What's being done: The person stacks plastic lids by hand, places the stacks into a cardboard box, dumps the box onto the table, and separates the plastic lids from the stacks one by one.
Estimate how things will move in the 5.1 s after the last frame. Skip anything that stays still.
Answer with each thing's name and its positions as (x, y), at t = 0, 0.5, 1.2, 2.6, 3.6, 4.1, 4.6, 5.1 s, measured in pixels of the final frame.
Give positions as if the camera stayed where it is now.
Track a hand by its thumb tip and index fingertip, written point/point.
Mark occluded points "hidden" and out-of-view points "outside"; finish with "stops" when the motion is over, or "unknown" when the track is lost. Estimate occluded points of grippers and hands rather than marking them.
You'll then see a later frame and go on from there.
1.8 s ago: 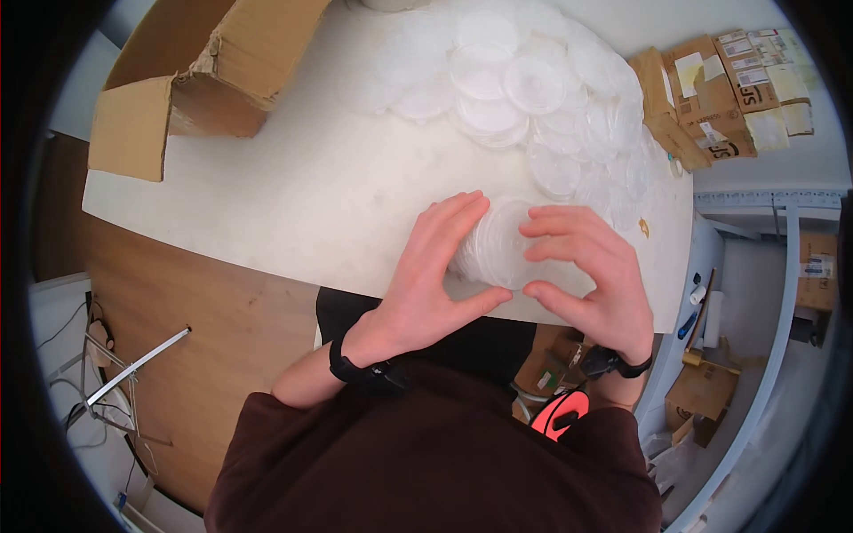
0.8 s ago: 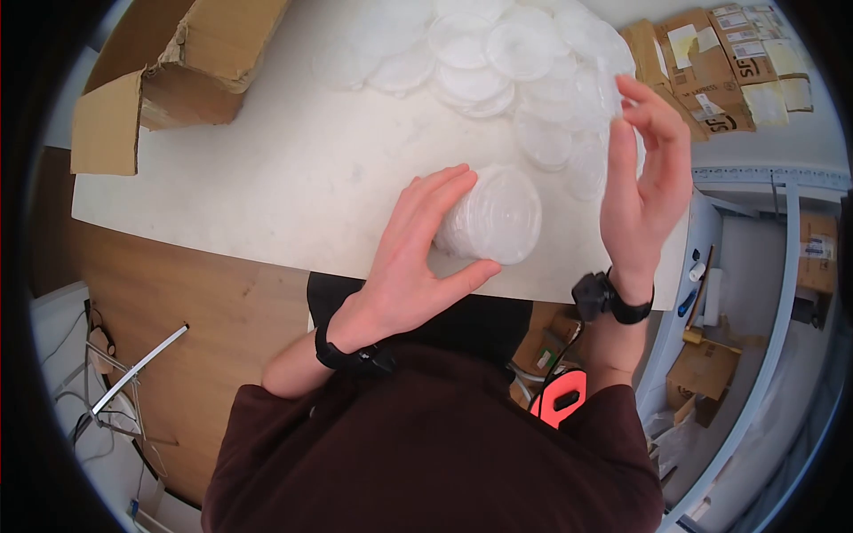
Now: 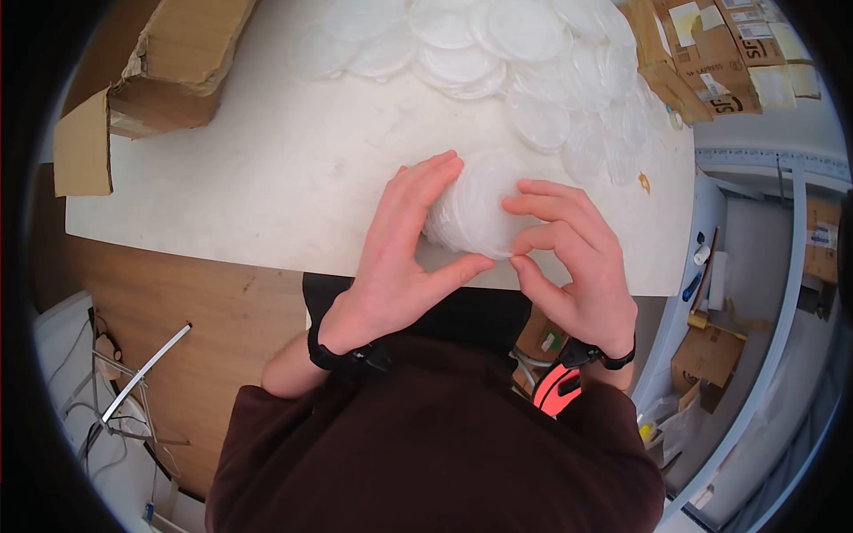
clear plastic lid: (493, 205) (500, 202) (518, 21) hidden hidden hidden hidden hidden
clear plastic lid: hidden hidden hidden hidden (487, 201) (481, 199) (474, 199) (463, 162)
clear plastic lid: hidden hidden hidden (497, 207) (491, 200) (487, 197) (479, 198) (577, 67)
left hand: (480, 261)/(458, 162) (477, 258)/(457, 160) (475, 255)/(451, 158) (482, 259)/(458, 161) (457, 244)/(452, 231) (452, 242)/(452, 234) (447, 239)/(447, 233) (431, 207)/(427, 204)
right hand: (520, 258)/(526, 249) (536, 250)/(542, 246) (526, 162)/(538, 121) (520, 256)/(530, 247) (500, 257)/(505, 250) (499, 255)/(501, 246) (488, 253)/(494, 245) (594, 124)/(606, 115)

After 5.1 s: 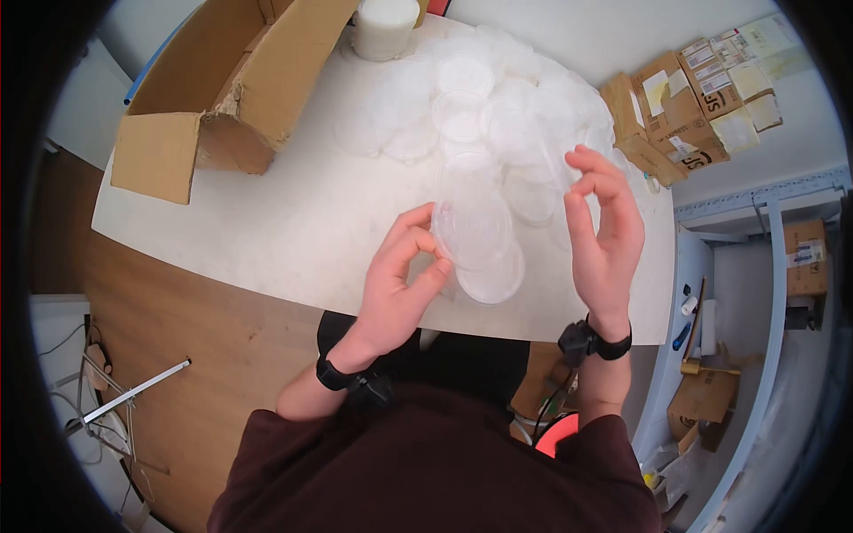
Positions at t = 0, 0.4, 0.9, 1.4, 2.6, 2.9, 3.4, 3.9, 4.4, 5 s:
clear plastic lid: (472, 229) (419, 179) stops
clear plastic lid: hidden (489, 263) (489, 267) (536, 250) hidden hidden hidden hidden hidden hidden
clear plastic lid: hidden hidden hidden hidden (486, 264) (492, 264) (498, 253) (457, 155) (413, 160) (413, 160)
clear plastic lid: hidden hidden hidden (489, 264) (491, 262) (497, 262) (505, 250) (566, 138) hidden hidden
left hand: (449, 260)/(447, 258) (413, 189)/(419, 176) (471, 304)/(461, 225) (466, 304)/(461, 227) (474, 303)/(462, 229) (473, 304)/(464, 231) (480, 289)/(476, 275) (440, 187)/(443, 190) (390, 211)/(394, 185) (474, 305)/(461, 229)
right hand: (564, 197)/(571, 189) (529, 154)/(536, 129) (502, 304)/(508, 296) (543, 278)/(550, 269) (508, 301)/(516, 294) (516, 298)/(522, 289) (512, 294)/(518, 285) (579, 184)/(584, 180) (514, 222)/(519, 197) (496, 302)/(502, 293)

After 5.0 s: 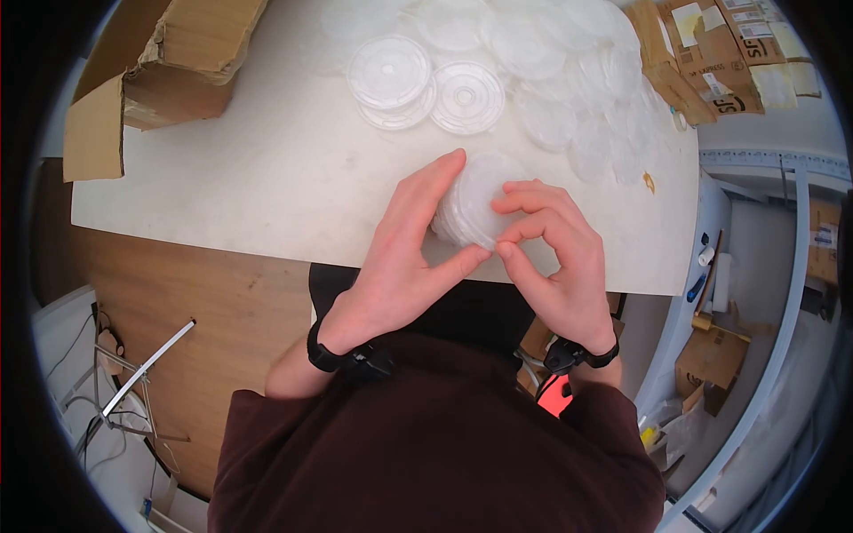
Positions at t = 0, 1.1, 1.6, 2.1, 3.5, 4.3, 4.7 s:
clear plastic lid: (480, 203) (525, 175) (381, 28) (389, 37) stops
clear plastic lid: (486, 200) (588, 196) (646, 101) hidden hidden hidden hidden
clear plastic lid: hidden hidden (485, 201) (483, 201) (648, 83) hidden hidden
clear plastic lid: hidden hidden hidden hidden (493, 204) (490, 205) (554, 193)
left hand: (475, 249)/(457, 153) (512, 223)/(509, 205) (389, 32)/(402, 36) (416, 176)/(412, 123) (467, 253)/(453, 166) stops
right hand: (503, 248)/(511, 238) (597, 244)/(606, 233) (649, 113)/(655, 104) (495, 257)/(501, 246) (661, 105)/(664, 101) (506, 249)/(515, 242) (565, 223)/(575, 219)

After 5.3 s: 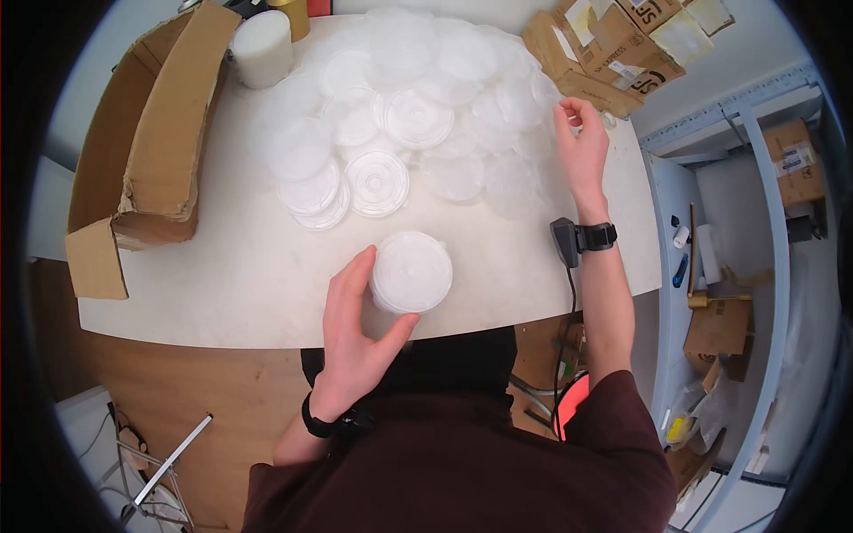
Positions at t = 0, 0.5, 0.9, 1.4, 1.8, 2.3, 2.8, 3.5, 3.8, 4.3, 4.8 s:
clear plastic lid: hidden hidden (414, 275) (439, 256) (426, 293) (426, 309) (427, 313) (369, 159) (317, 129) (301, 165) (301, 165)
clear plastic lid: (413, 270) (415, 271) (417, 272) (443, 253) (431, 291) (429, 309) (438, 311) (567, 212) (586, 103) hidden hidden
left hand: (404, 315)/(372, 250) (416, 316)/(374, 248) (414, 313)/(374, 246) (404, 314)/(369, 256) (434, 359)/(422, 335) (432, 360)/(423, 349) (434, 359)/(424, 348) (321, 188)/(333, 189) (280, 139)/(298, 136) (275, 211)/(275, 178) (385, 312)/(373, 255)
right hand: (558, 110)/(562, 107) (435, 314)/(432, 302) (439, 306)/(437, 297) (459, 293)/(460, 286) (441, 337)/(443, 330) (438, 356)/(440, 346) (438, 362)/(440, 351) (567, 256)/(574, 251) (587, 130)/(589, 126) (523, 187)/(529, 152) (432, 312)/(433, 307)

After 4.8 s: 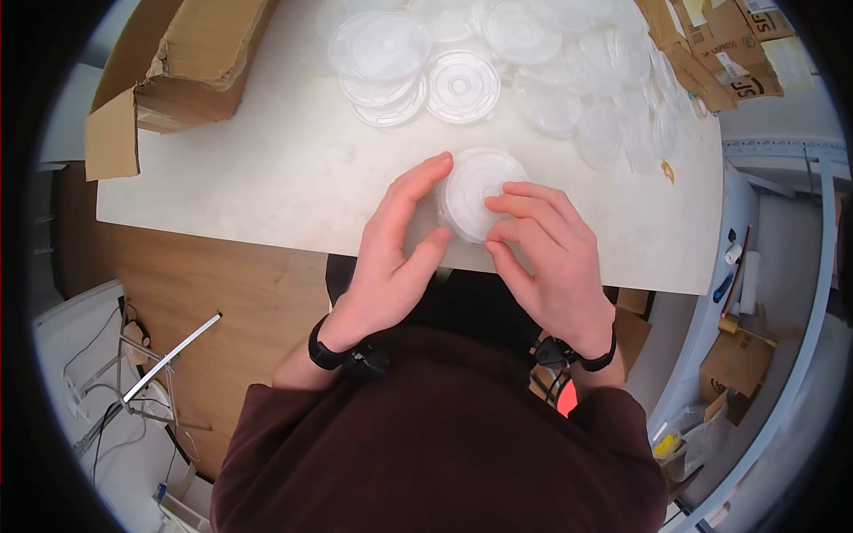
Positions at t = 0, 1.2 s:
left hand: (442, 230)/(444, 160) (466, 235)/(460, 222)

